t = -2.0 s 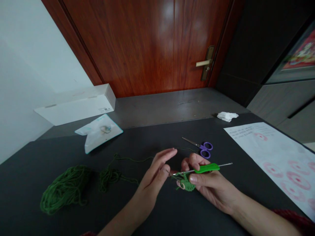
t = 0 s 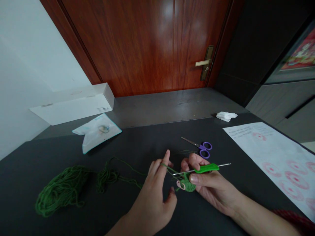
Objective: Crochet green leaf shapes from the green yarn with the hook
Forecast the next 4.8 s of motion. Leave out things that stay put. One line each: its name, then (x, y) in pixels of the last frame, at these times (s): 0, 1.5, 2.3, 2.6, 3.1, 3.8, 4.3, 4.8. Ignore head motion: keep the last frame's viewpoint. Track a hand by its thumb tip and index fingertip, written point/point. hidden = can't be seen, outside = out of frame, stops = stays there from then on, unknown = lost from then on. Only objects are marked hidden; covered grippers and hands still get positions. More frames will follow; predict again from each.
green-handled crochet hook: (204, 169) (205, 176) (205, 175) (205, 175) (206, 176) (205, 176) (207, 185) (208, 183)
green crochet leaf with wire and stitch marker: (187, 184) (183, 188) (182, 187) (182, 187) (182, 187) (183, 188) (182, 185) (180, 184)
left hand: (169, 189)/(171, 152) (174, 176)/(169, 155) (172, 176)/(171, 157) (172, 176)/(170, 156) (172, 176)/(169, 155) (172, 178)/(171, 157) (181, 187)/(169, 156) (178, 190)/(167, 155)
right hand: (193, 181)/(199, 171) (185, 188)/(195, 181) (186, 186)/(196, 180) (185, 186)/(195, 180) (186, 187)/(195, 180) (186, 186)/(195, 181) (183, 186)/(195, 186) (191, 176)/(188, 181)

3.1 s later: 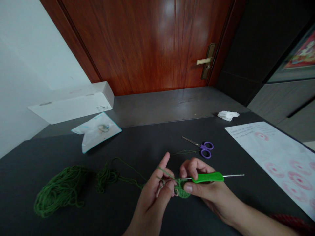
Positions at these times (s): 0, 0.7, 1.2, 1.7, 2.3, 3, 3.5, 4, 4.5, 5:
green-handled crochet hook: (207, 178) (207, 178) (208, 187) (210, 185) (214, 187) (215, 185) (213, 198) (212, 198) (211, 198) (206, 203)
green crochet leaf with wire and stitch marker: (183, 189) (183, 190) (182, 187) (180, 185) (179, 185) (182, 185) (179, 187) (186, 200) (184, 194) (184, 194)
left hand: (172, 177)/(169, 155) (172, 180)/(171, 157) (181, 189)/(169, 156) (178, 192)/(167, 155) (179, 190)/(173, 174) (182, 191)/(169, 156) (179, 189)/(172, 162) (184, 200)/(182, 167) (185, 198)/(171, 158) (185, 196)/(171, 157)
right hand: (186, 190)/(196, 182) (187, 189)/(196, 182) (183, 188)/(196, 188) (192, 177)/(188, 183) (191, 178)/(191, 184) (196, 177)/(194, 184) (189, 189)/(193, 199) unknown

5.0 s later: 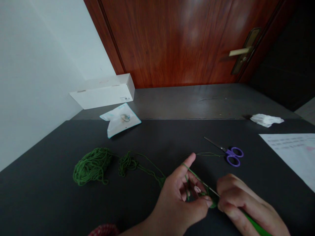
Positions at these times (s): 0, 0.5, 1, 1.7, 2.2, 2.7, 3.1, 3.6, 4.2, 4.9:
green-handled crochet hook: (250, 220) (234, 223) (255, 215) (257, 224) (265, 220) (267, 209) (262, 201) (262, 201) (234, 221) (263, 209)
green crochet leaf with wire and stitch marker: (212, 199) (210, 203) (212, 200) (211, 198) (210, 195) (209, 193) (209, 192) (209, 192) (206, 195) (209, 195)
left hand: (215, 203)/(194, 155) (213, 204)/(195, 156) (217, 205)/(193, 157) (213, 200)/(192, 155) (214, 196)/(190, 155) (211, 195)/(192, 157) (210, 194)/(192, 157) (210, 196)/(192, 158) (210, 194)/(190, 156) (212, 197)/(188, 155)
right hand: (228, 213)/(225, 219) (218, 212)/(212, 213) (236, 209)/(223, 213) (241, 214)/(224, 213) (246, 203)/(227, 210) (252, 190)/(235, 203) (250, 182)/(233, 199) (252, 183)/(233, 198) (224, 209)/(211, 205) (245, 191)/(228, 211)

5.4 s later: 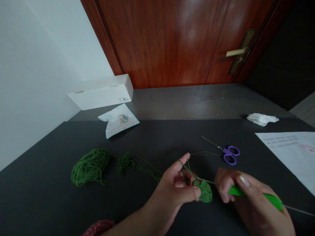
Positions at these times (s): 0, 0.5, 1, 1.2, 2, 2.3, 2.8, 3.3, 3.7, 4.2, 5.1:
green-handled crochet hook: (253, 196) (267, 200) (255, 183) (270, 214) (249, 179) (244, 177) (241, 175) (240, 175) (238, 175) (238, 175) (246, 187)
right hand: (239, 176)/(224, 198) (253, 179)/(235, 203) (241, 161)/(232, 193) (254, 190)/(232, 209) (234, 160)/(230, 186) (231, 157)/(230, 181) (228, 156)/(228, 178) (228, 156)/(228, 177) (229, 156)/(229, 177) (228, 155)/(227, 176) (235, 168)/(221, 188)

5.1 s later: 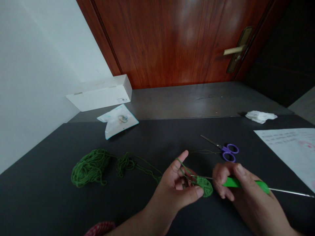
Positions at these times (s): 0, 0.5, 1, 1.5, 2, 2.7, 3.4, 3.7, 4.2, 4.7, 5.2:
green-handled crochet hook: (244, 184) (245, 188) (223, 212) (240, 195) (232, 177) (262, 195) (246, 227) (241, 224) (257, 192) (260, 188) (265, 210)
green crochet leaf with wire and stitch marker: (205, 187) (204, 191) (207, 200) (208, 194) (211, 198) (209, 196) (196, 186) (192, 185) (202, 185) (206, 190) (204, 188)
left hand: (207, 191)/(187, 153) (206, 190)/(184, 150) (213, 201)/(194, 159) (209, 195)/(188, 156) (211, 205)/(192, 161) (211, 200)/(189, 159) (199, 184)/(184, 153) (196, 180)/(181, 152) (204, 185)/(186, 157) (206, 188)/(195, 162) (205, 188)/(189, 160)
right hand: (233, 165)/(219, 186) (233, 167)/(221, 192) (211, 222)/(205, 222) (239, 183)/(216, 191) (224, 158)/(225, 182) (245, 173)/(235, 205) (231, 212)/(215, 216) (225, 211)/(213, 216) (234, 169)/(223, 195) (236, 165)/(229, 196) (235, 182)/(227, 208)

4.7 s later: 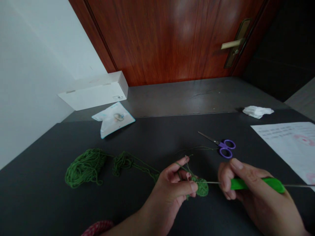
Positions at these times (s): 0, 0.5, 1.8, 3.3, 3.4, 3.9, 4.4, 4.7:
green-handled crochet hook: (255, 184) (260, 207) (228, 213) (227, 178) (226, 179) (234, 182) (233, 184) (232, 181)
green crochet leaf with wire and stitch marker: (202, 187) (200, 185) (198, 185) (198, 181) (196, 182) (196, 186) (195, 185) (195, 183)
left hand: (201, 186)/(191, 159) (200, 186)/(185, 157) (202, 189)/(186, 153) (198, 185)/(186, 149) (197, 187)/(184, 147) (191, 174)/(181, 147) (183, 167)/(178, 147) (183, 167)/(179, 147)
right hand: (231, 162)/(224, 194) (230, 179)/(222, 206) outside/(208, 215) (224, 160)/(210, 179) (224, 161)/(208, 180) (224, 168)/(210, 188) (223, 174)/(209, 189) (222, 168)/(209, 185)

